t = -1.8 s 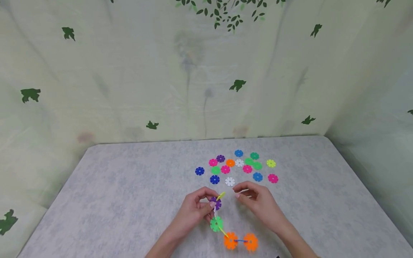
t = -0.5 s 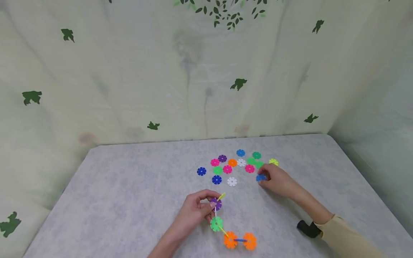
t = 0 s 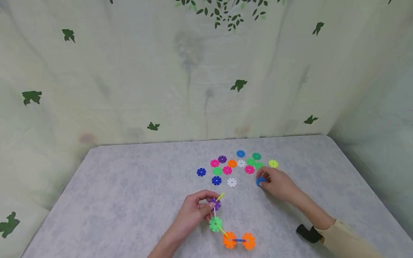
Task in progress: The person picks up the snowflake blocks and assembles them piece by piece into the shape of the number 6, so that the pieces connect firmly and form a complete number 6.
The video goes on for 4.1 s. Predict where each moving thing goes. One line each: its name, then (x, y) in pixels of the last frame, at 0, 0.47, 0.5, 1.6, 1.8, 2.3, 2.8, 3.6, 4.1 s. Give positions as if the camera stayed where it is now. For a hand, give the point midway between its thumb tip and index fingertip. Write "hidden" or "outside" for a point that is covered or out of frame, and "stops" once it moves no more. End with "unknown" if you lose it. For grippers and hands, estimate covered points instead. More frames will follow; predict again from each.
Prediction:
multicolored snowflake block chain: (216, 224) (216, 223) (215, 223) (215, 225) (216, 225) (214, 225) (221, 233) (223, 239) (224, 239)
light blue snowflake block: (261, 181) (254, 185) (253, 186) (234, 193) (233, 194) (231, 197) (228, 201) (220, 204) (219, 204)
right hand: (252, 181) (247, 184) (246, 185) (229, 190) (228, 191) (226, 195) (222, 198) (226, 197) (229, 182)

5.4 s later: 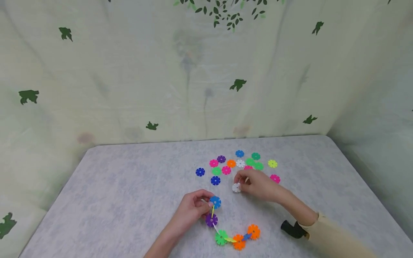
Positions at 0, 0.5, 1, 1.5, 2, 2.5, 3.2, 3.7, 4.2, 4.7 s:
multicolored snowflake block chain: (221, 238) (222, 238) (222, 238) (229, 238) (230, 242) (228, 247) (230, 248) (230, 243) (229, 240) (227, 240)
light blue snowflake block: (215, 202) (216, 203) (217, 203) (217, 203) (220, 205) (220, 207) (220, 210) (218, 208) (215, 206) (213, 206)
white snowflake block: (237, 188) (237, 192) (230, 201) (228, 197) (227, 199) (226, 202) (225, 204) (225, 201) (221, 200) (219, 200)
left hand: (209, 200) (210, 200) (210, 200) (211, 201) (214, 203) (215, 205) (216, 207) (215, 204) (212, 203) (210, 203)
right hand: (231, 186) (230, 189) (223, 194) (225, 195) (223, 198) (221, 201) (220, 203) (225, 196) (238, 188) (255, 182)

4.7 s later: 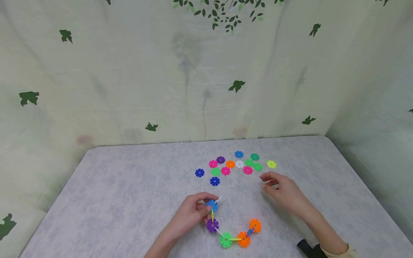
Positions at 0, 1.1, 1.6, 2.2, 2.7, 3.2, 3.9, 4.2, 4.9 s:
multicolored snowflake block chain: (226, 240) (222, 235) (216, 224) (218, 227) (222, 231) (223, 232) (220, 233) (225, 237) (233, 244)
light blue snowflake block: (212, 206) (208, 202) (203, 195) (208, 199) (212, 202) (213, 201) (212, 204) (213, 208) (207, 220)
white snowflake block: (218, 200) (214, 196) (209, 188) (217, 193) (220, 197) (220, 196) (220, 200) (219, 201) (211, 212)
pink snowflake block: hidden (273, 181) (259, 179) (235, 189) (229, 193) (229, 191) (226, 196) (225, 197) (214, 203)
left hand: (209, 204) (204, 199) (199, 192) (206, 196) (210, 201) stops
right hand: (254, 182) (266, 180) (253, 178) (229, 187) (224, 190) (224, 188) (220, 193) stops

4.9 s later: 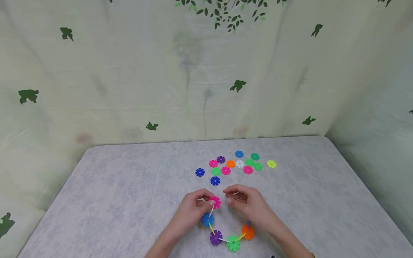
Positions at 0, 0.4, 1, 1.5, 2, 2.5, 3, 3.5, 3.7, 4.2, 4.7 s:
multicolored snowflake block chain: (234, 244) (230, 242) (219, 244) (225, 246) (228, 246) (231, 247) (231, 248) stops
light blue snowflake block: (208, 220) (204, 218) (198, 217) (201, 220) (204, 221) (206, 223) stops
white snowflake block: (212, 211) (207, 209) (202, 208) (205, 211) (207, 211) (209, 214) stops
pink snowflake block: (215, 203) (210, 200) (206, 199) (208, 202) (211, 203) (212, 205) (214, 204) (214, 205) (214, 206) (215, 207) (212, 207)
dark blue snowflake block: (215, 181) (215, 181) (215, 181) (220, 181) (232, 186) (230, 193) (225, 198) (222, 202) stops
left hand: (210, 200) (205, 198) (201, 197) (203, 200) (206, 201) (208, 202) stops
right hand: (219, 196) (217, 183) (209, 182) (216, 180) (227, 185) (225, 192) (221, 197) (218, 201) (218, 202) (217, 202) (234, 186)

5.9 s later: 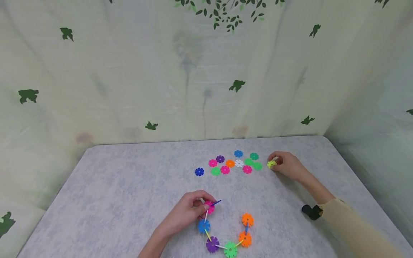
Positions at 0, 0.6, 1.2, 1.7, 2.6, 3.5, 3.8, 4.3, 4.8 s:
multicolored snowflake block chain: (231, 249) (231, 249) (230, 245) (231, 245) (234, 246) (247, 248) (244, 246) stops
light blue snowflake block: (204, 226) (204, 224) (204, 221) (205, 222) (207, 227) (214, 243) stops
white snowflake block: (206, 216) (206, 214) (207, 211) (208, 213) (208, 217) (212, 232) stops
pink snowflake block: (209, 207) (210, 206) (210, 203) (211, 205) (212, 209) (209, 222) stops
dark blue snowflake block: (217, 202) (217, 201) (217, 199) (218, 200) (218, 205) (214, 213) stops
yellow snowflake block: (272, 164) (262, 175) (233, 192) (228, 196) (225, 200) (218, 205) stops
right hand: (264, 165) (255, 173) (228, 190) (224, 194) (220, 198) (220, 194) (238, 181) (251, 165) (251, 170)

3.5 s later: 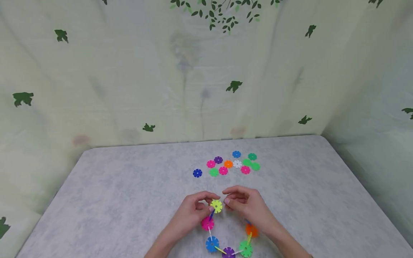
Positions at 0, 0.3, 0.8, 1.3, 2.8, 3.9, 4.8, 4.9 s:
multicolored snowflake block chain: (246, 249) (243, 247) (244, 246) (244, 246) (244, 242) (250, 233) stops
light blue snowflake block: (212, 244) (210, 243) (211, 244) (210, 244) (212, 242) (221, 247) stops
light green snowflake block: (256, 166) (256, 166) (255, 166) (255, 171) (219, 199) (217, 204) stops
right hand: (218, 195) (236, 181) (249, 166) (249, 170) (216, 198) (219, 196) (238, 169) (238, 170)

